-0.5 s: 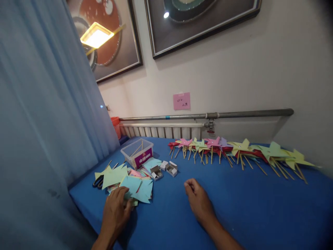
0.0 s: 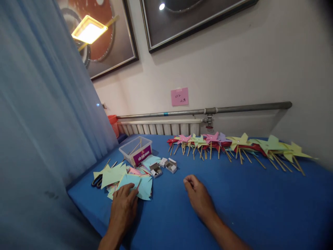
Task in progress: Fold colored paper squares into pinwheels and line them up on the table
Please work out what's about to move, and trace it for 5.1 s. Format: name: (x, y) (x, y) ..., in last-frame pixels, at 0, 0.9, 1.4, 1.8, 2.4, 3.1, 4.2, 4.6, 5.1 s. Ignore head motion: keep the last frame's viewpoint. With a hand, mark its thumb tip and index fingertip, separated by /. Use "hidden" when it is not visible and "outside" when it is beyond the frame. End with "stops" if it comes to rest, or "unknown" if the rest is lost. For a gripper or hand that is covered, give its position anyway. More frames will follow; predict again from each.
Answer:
light blue paper pinwheel square: (144, 187) (197, 166) (198, 182) (197, 176) (190, 178) (188, 176) (191, 179) (194, 181) (197, 182)
left hand: (133, 194)/(138, 190) (200, 175)/(205, 180) (190, 170)/(187, 173) (191, 170)/(186, 172) (192, 171)/(189, 171) (190, 170)/(187, 169) (192, 171)/(190, 171) (196, 173)/(192, 173) (193, 171)/(189, 174)
right hand: (183, 178)/(184, 184) (210, 162)/(199, 170) (200, 172)/(195, 172) (200, 173)/(194, 172) (195, 174)/(196, 180) (197, 176)/(193, 170) unknown

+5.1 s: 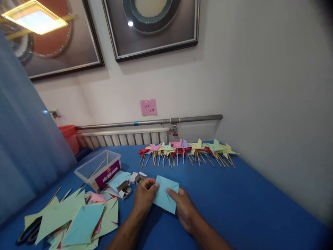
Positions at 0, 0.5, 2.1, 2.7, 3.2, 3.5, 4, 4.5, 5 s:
light blue paper pinwheel square: (166, 194) (168, 194) (164, 196) (161, 197) (153, 190) (155, 192) (158, 192) (162, 193) (162, 194)
left hand: (162, 183)/(159, 186) (158, 186)/(162, 190) (164, 193)/(159, 194) (163, 192)/(157, 194) (154, 185)/(148, 187) (157, 187)/(150, 189) (160, 187)/(153, 190) (164, 189)/(156, 193) (164, 184)/(156, 193)
right hand: (163, 185)/(162, 188) (167, 183)/(164, 187) (162, 192)/(161, 192) (160, 191)/(160, 194) (162, 195)/(159, 186) (162, 194)/(161, 193) (161, 191)/(164, 196) (164, 189)/(164, 186) (165, 188)/(165, 185)

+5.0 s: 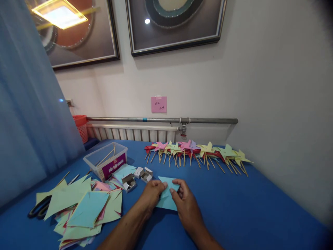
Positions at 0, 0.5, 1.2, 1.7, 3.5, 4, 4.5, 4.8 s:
light blue paper pinwheel square: (168, 192) (167, 190) (168, 192) (168, 191) (171, 191) (170, 193) (171, 192) (179, 188)
left hand: (171, 182)/(161, 190) (170, 188)/(162, 190) (170, 188)/(162, 191) (170, 189)/(163, 190) (172, 188)/(168, 187) (172, 188)/(166, 190) (172, 186)/(167, 188) (168, 192)/(170, 187)
right hand: (170, 186)/(171, 183) (171, 185)/(175, 174) (172, 186)/(170, 191) (169, 190)/(168, 193) unknown

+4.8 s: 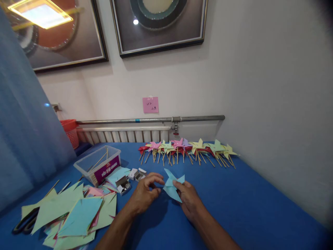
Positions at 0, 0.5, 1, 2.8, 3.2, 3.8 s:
left hand: (162, 190)/(164, 185) (165, 194)/(167, 195) (165, 190)/(164, 192) (163, 180)/(160, 186) (166, 192)/(163, 185) (168, 187)/(162, 186)
right hand: (170, 179)/(171, 181) (168, 182)/(168, 182) (165, 184)/(166, 185) (166, 180)/(167, 185) (165, 182)/(164, 183) unknown

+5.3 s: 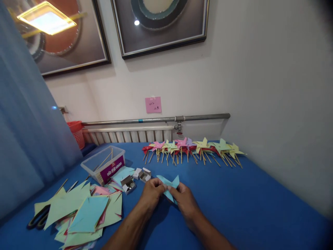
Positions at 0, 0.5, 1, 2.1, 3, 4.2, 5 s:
left hand: (169, 185)/(163, 189) (170, 184)/(164, 189) (170, 184)/(165, 188) (129, 182)/(130, 184) (130, 179)/(132, 182) (165, 188)/(161, 189) (160, 179)/(154, 182)

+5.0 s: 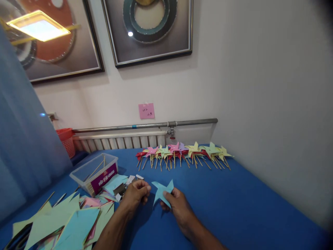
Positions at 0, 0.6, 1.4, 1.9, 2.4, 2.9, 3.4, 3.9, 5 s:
small metal pin: (150, 188) (149, 186) (147, 185) (147, 185) (148, 186) (158, 191) (162, 194) stops
left hand: (153, 186)/(147, 189) (150, 185)/(148, 184) (149, 185)/(147, 184) (150, 185)/(147, 185) (149, 184)/(146, 184) (158, 191)/(158, 192) (163, 192)/(162, 193) (162, 192)/(161, 193) (162, 192)/(158, 194)

